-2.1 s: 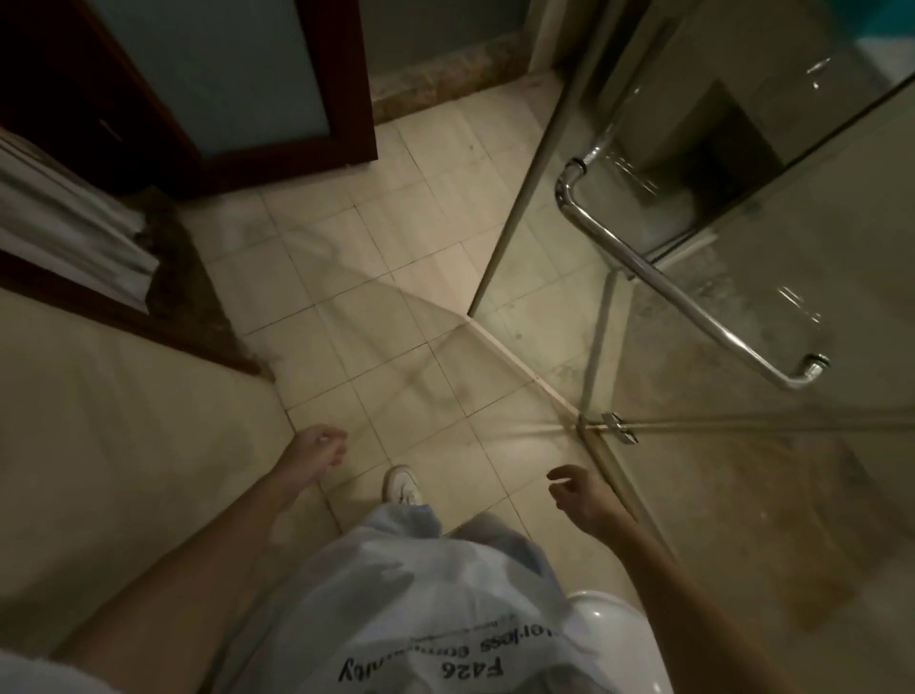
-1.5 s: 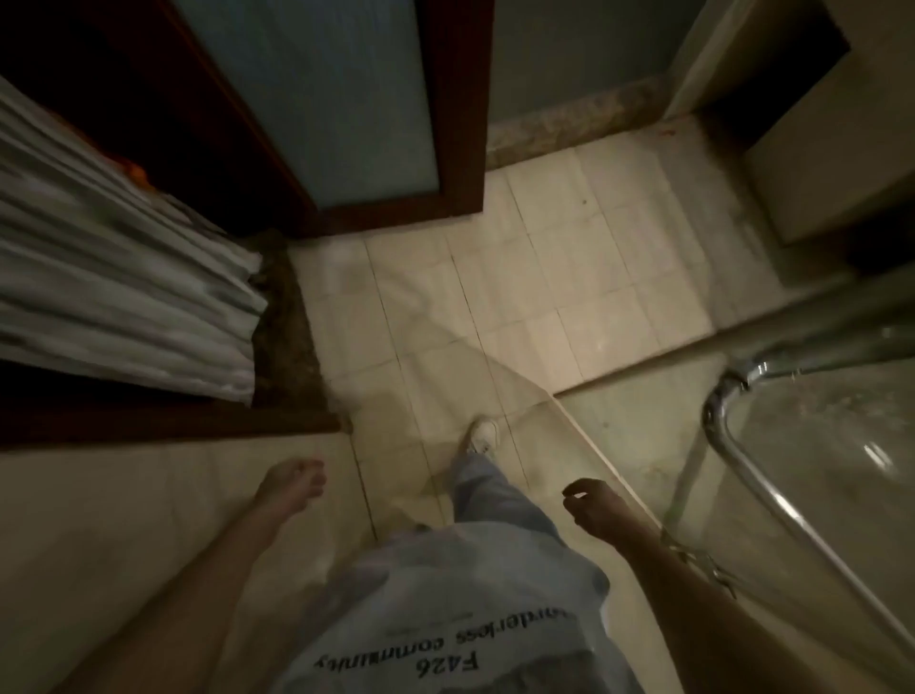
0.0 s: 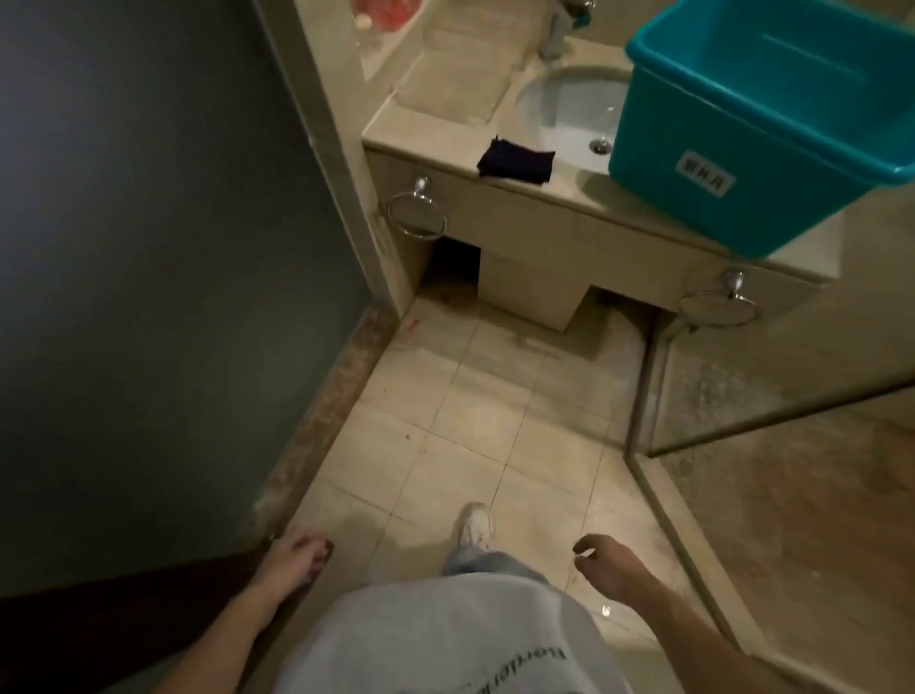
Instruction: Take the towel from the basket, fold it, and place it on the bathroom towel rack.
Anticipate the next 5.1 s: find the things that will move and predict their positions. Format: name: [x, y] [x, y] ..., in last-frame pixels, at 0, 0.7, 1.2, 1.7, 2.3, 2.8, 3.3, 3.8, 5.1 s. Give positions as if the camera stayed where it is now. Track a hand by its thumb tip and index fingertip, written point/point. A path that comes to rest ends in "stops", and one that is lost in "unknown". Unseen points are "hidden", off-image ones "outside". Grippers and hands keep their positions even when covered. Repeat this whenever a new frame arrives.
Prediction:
folded white towel: hidden [745, 129] [745, 129] [745, 129] [737, 160] [740, 146] [744, 134] [750, 145] [832, 7]
left hand: [318, 545]/[327, 547] [405, 334]/[408, 342] [579, 60]/[586, 63] [754, 64]/[746, 61] [715, 132]/[716, 124] [720, 126]/[710, 125] [705, 101]/[680, 107] [700, 108]/[665, 109] outside
right hand: [580, 563]/[576, 556] [612, 364]/[608, 367] [749, 153]/[745, 152] [815, 106]/[820, 101] [791, 174]/[812, 172] [801, 125]/[840, 133] [819, 106]/[825, 123] [845, 111]/[845, 129] outside

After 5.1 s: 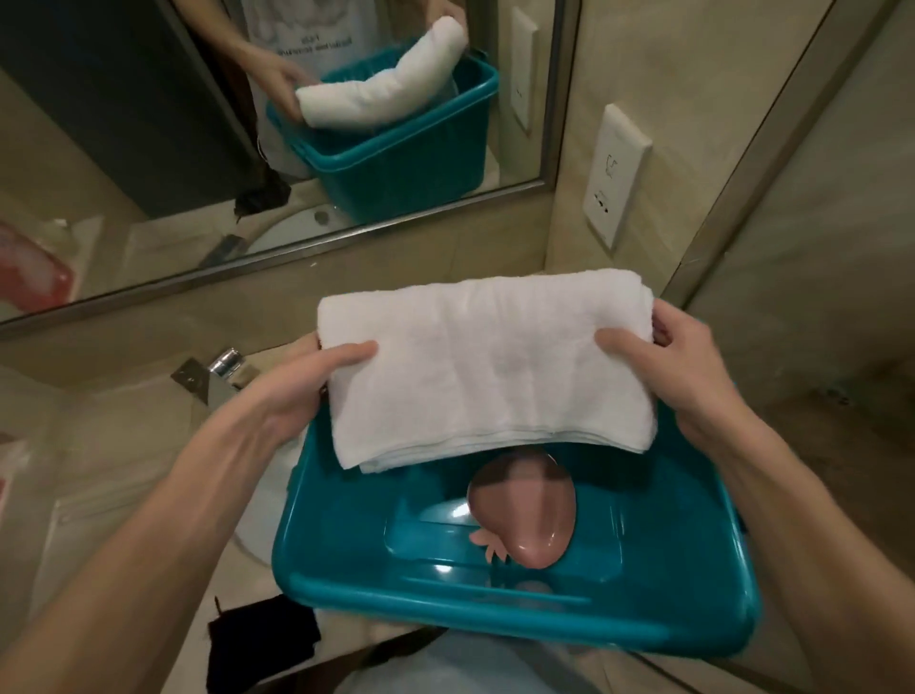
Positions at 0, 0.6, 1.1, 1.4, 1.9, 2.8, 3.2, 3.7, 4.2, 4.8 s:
folded white towel: [489, 368] [384, 396] hidden hidden hidden hidden hidden hidden hidden hidden
left hand: [374, 351]/[371, 336] [279, 273]/[289, 229] unknown
right hand: [602, 336]/[605, 308] [682, 453]/[727, 388] unknown

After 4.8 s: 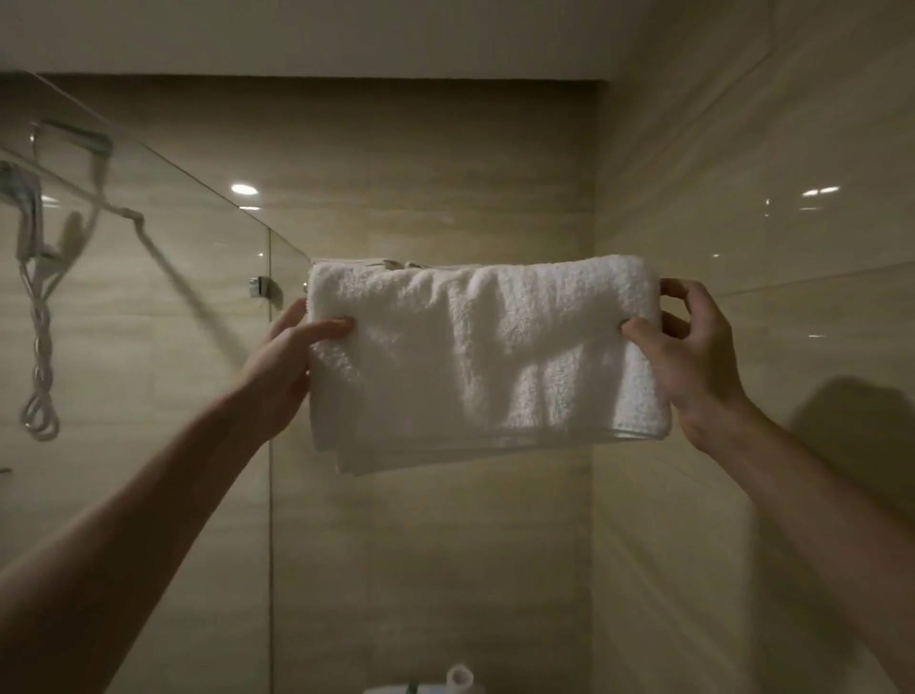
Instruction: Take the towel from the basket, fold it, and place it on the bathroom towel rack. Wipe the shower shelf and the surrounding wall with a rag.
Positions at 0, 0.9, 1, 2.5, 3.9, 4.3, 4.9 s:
folded white towel: [486, 358] [497, 218] [499, 218] [484, 261] [486, 285] [486, 285] hidden
left hand: [352, 330]/[347, 296] [418, 186]/[410, 173] [422, 186]/[415, 175] [438, 232]/[432, 244] [418, 491]/[400, 477] [417, 562]/[396, 552] [410, 594]/[399, 598]
right hand: [628, 321]/[646, 289] [562, 202]/[571, 173] [562, 199]/[570, 173] [525, 236]/[526, 251] [474, 494]/[476, 483] [496, 527]/[495, 522] [498, 556]/[500, 554]

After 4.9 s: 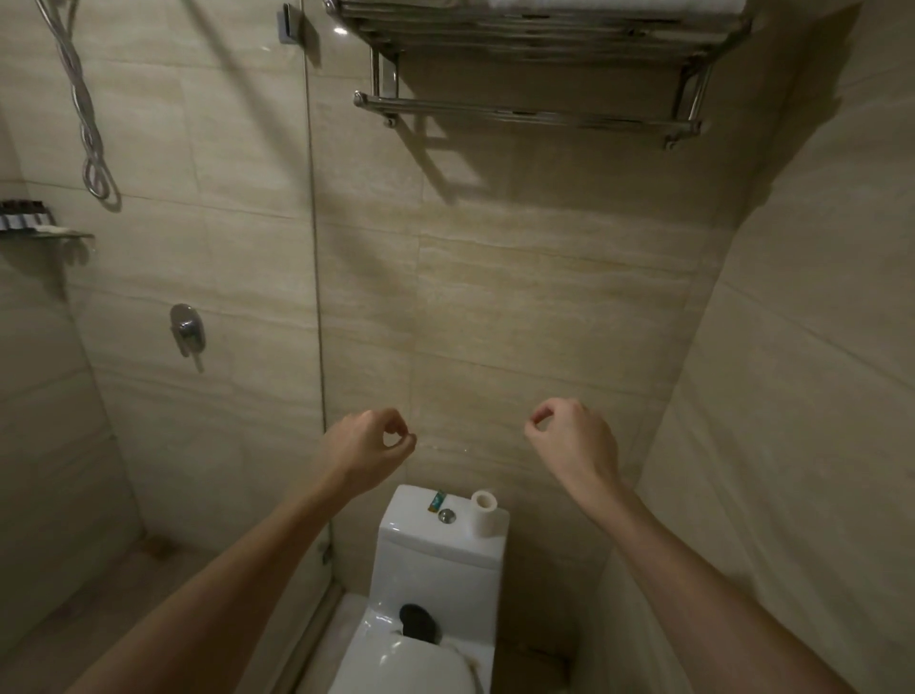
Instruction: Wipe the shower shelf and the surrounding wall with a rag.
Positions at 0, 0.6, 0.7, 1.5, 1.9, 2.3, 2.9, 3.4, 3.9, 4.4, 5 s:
right hand: [532, 418]/[537, 416] [534, 423]/[540, 415] [533, 423]/[539, 414] [460, 624]/[465, 618] outside outside unknown

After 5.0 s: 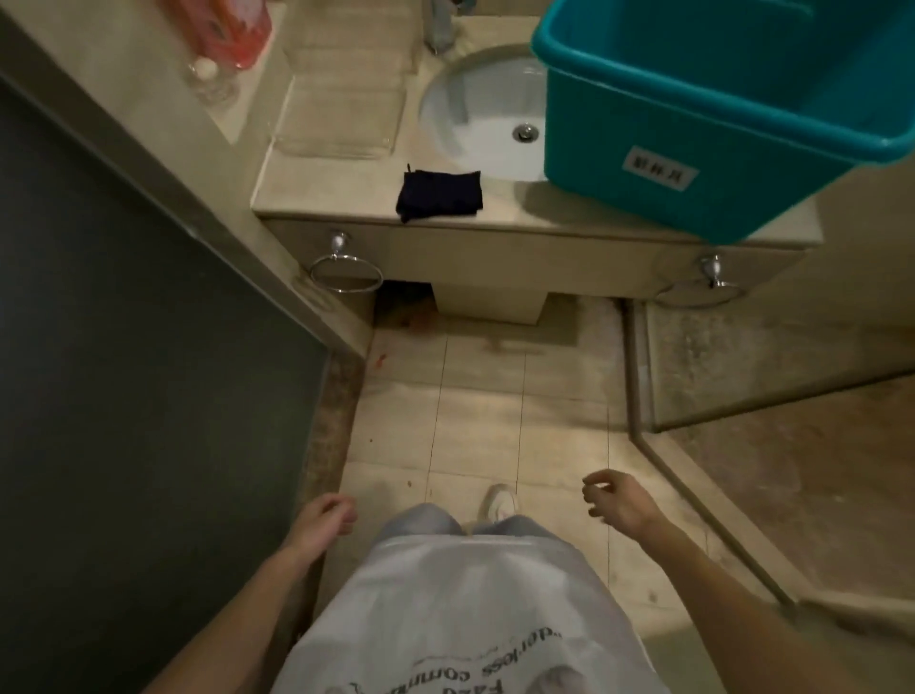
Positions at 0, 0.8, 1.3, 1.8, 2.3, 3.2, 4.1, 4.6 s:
dark purple rag: [439, 195] [439, 195] [439, 195] [439, 195] [439, 195] [441, 199] [659, 357] [911, 556]
left hand: [350, 508]/[355, 510] [464, 164]/[471, 170] outside/[552, 13] [502, 88]/[503, 101] [421, 184]/[395, 189] [432, 180]/[428, 191] [648, 338]/[643, 354] [910, 513]/[881, 512]
right hand: [584, 490]/[582, 488] [615, 288]/[612, 286] [761, 239]/[754, 231] [790, 212]/[797, 202] [556, 213]/[545, 216] [463, 186]/[471, 191] [708, 343]/[720, 345] outside

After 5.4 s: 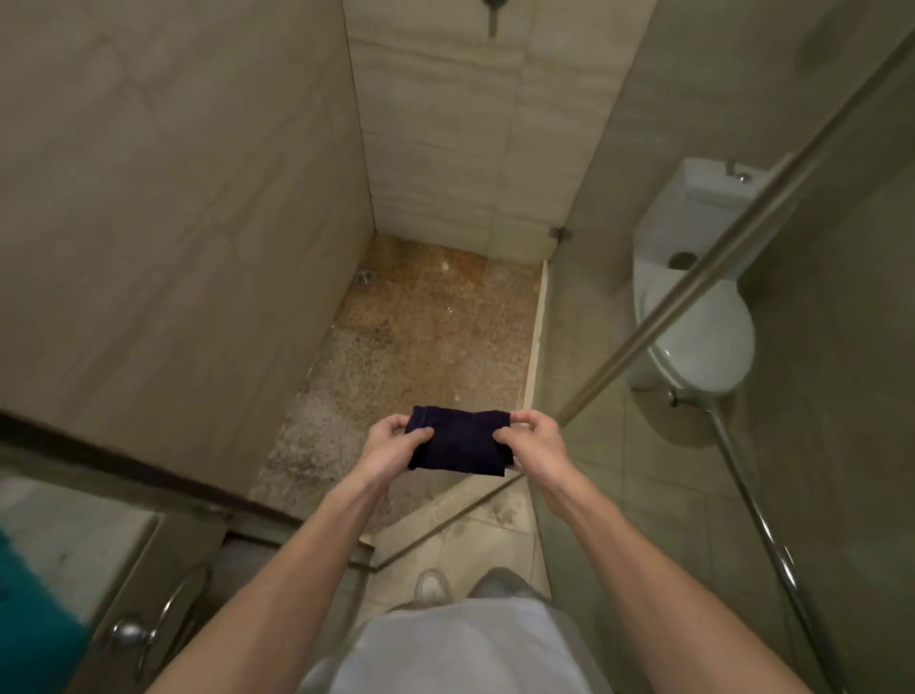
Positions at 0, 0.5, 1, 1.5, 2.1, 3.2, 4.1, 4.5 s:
dark purple rag: [460, 439] [431, 370] [411, 290] [388, 79] outside outside outside outside
left hand: [429, 430]/[425, 428] [403, 359]/[397, 360] [391, 268]/[387, 267] [365, 56]/[361, 48] outside outside unknown
right hand: [500, 437]/[503, 420] [462, 346]/[461, 337] [440, 253]/[436, 250] [419, 50]/[414, 28] outside outside outside outside

